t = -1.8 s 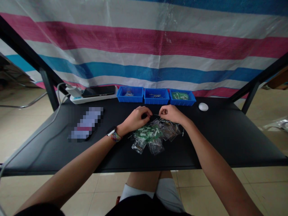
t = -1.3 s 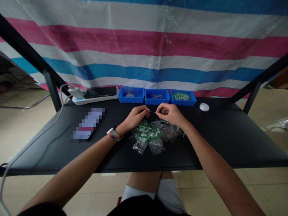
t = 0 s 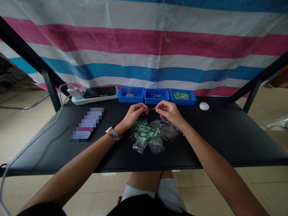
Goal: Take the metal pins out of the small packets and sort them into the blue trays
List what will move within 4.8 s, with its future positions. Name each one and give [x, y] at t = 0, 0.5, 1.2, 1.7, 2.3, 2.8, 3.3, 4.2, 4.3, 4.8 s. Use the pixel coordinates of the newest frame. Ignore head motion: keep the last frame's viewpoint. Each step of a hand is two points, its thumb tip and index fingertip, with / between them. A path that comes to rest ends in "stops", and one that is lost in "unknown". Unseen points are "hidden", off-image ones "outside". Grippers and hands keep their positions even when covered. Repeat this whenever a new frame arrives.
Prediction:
thin metal pin: hidden hidden hidden hidden [162, 119] [154, 110] stops
left hand: [148, 107]/[148, 113] [150, 109]/[148, 110] [147, 109]/[147, 106] [147, 109]/[148, 108] [148, 110]/[148, 108] [150, 110]/[150, 115] [151, 111]/[150, 114] [148, 107]/[148, 111] stops
right hand: [153, 110]/[157, 109] [156, 107]/[158, 107] [165, 96]/[165, 96] [162, 118]/[160, 118] [164, 117]/[163, 118] [159, 112]/[160, 112] [157, 112]/[158, 109] [154, 110]/[158, 109] [154, 111]/[158, 109] [156, 108]/[159, 108]

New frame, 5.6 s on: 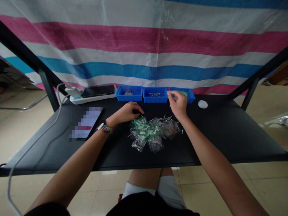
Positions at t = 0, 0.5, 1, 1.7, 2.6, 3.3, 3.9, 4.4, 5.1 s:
thin metal pin: [143, 116] [146, 112] [148, 110] [150, 110] [150, 107] [149, 107] [150, 106] [150, 108] hidden
left hand: [140, 115]/[145, 115] [143, 112]/[143, 112] [149, 110]/[147, 109] [151, 113]/[151, 105] [149, 108]/[146, 109] [145, 104]/[145, 109] [148, 107]/[146, 109] [149, 110]/[146, 106] [144, 116]/[145, 117]
right hand: [167, 93]/[166, 95] [157, 103]/[157, 106] [147, 112]/[149, 113] [149, 109]/[151, 109] [152, 107]/[154, 105] [150, 108]/[154, 108] [153, 106]/[153, 106] [152, 107]/[155, 107] [159, 104]/[158, 104]

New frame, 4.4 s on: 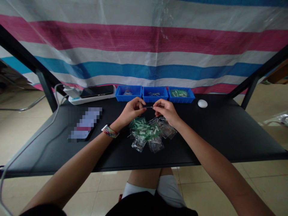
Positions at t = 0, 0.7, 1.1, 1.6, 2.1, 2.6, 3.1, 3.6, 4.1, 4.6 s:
small clear plastic packet: hidden hidden [152, 120] [153, 110] [151, 108] [151, 110] [150, 109] [148, 103] hidden hidden
left hand: [149, 110]/[145, 105] [143, 116]/[145, 117] [145, 115]/[147, 115] [152, 113]/[149, 112] [151, 110]/[146, 112] [150, 107]/[149, 112] [148, 106]/[148, 110] [145, 105]/[143, 104] [129, 93]/[126, 90] [138, 101]/[137, 101]
right hand: [152, 107]/[154, 107] [159, 104]/[158, 104] [155, 117]/[155, 118] [154, 104]/[156, 106] [151, 111]/[153, 109] [153, 108]/[151, 107] [152, 107]/[152, 107] [153, 105]/[153, 103] [157, 103]/[157, 102] [165, 127]/[166, 123]

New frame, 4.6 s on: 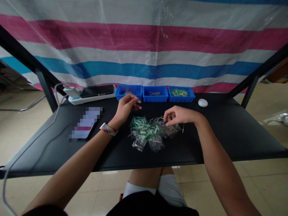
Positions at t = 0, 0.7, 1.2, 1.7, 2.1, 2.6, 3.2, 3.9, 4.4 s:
small clear plastic packet: [166, 124] [161, 111] [152, 109] [153, 106] [151, 108] [148, 109] [148, 107] [149, 106] [150, 106]
left hand: [138, 100]/[137, 100] [147, 105]/[148, 106] [152, 113]/[148, 115] [152, 109]/[149, 114] [154, 112]/[150, 112] [151, 116]/[149, 115] [151, 112]/[149, 115] [150, 109]/[149, 113] [152, 109]/[148, 115]
right hand: [166, 126]/[166, 122] [162, 109]/[165, 110] [152, 110]/[153, 107] [151, 114]/[153, 106] [151, 114]/[152, 108] [150, 113]/[151, 109] [150, 112]/[151, 109] [153, 109]/[150, 109] [151, 107]/[153, 107]

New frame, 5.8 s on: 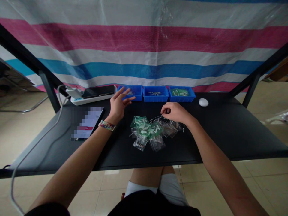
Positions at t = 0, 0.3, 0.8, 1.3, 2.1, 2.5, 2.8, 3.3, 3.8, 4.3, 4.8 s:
thin metal pin: [158, 117] [159, 117] [153, 108] [152, 108] [160, 93] hidden hidden hidden hidden hidden hidden
thin metal pin: hidden hidden hidden hidden hidden hidden hidden [163, 115] [163, 107] [153, 108] [151, 107]
left hand: [127, 92]/[126, 88] [130, 95]/[132, 91] [146, 104]/[146, 110] [151, 109]/[149, 111] [149, 109]/[147, 107] [147, 110]/[148, 108] [148, 111]/[148, 109] [149, 111]/[149, 111] [150, 112]/[149, 111] [150, 108]/[150, 113] [151, 110]/[147, 109]
right hand: [164, 114]/[162, 115] [163, 116]/[162, 117] [157, 111]/[158, 111] [154, 111]/[156, 105] [162, 95]/[161, 95] [169, 105]/[165, 105] [168, 113]/[165, 113] [166, 114]/[163, 114] [163, 109]/[164, 108] [154, 108]/[156, 107] [154, 103]/[155, 110]

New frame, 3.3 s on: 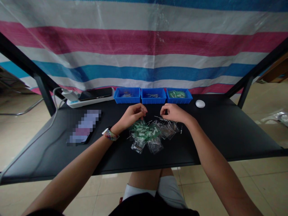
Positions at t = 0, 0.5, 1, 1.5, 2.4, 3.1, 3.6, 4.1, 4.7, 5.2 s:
thin metal pin: [161, 117] [161, 109] [151, 110] [149, 109] [149, 108] hidden hidden hidden hidden hidden
thin metal pin: hidden hidden hidden hidden hidden [157, 116] [157, 116] [154, 108] [149, 110] [149, 111]
right hand: [164, 116]/[162, 116] [161, 111]/[162, 110] [152, 110]/[154, 109] [151, 106]/[153, 112] [151, 110]/[154, 108] [165, 93]/[164, 94] [158, 116]/[158, 115] [154, 109]/[155, 109] [153, 109]/[154, 108] [151, 108]/[153, 113]

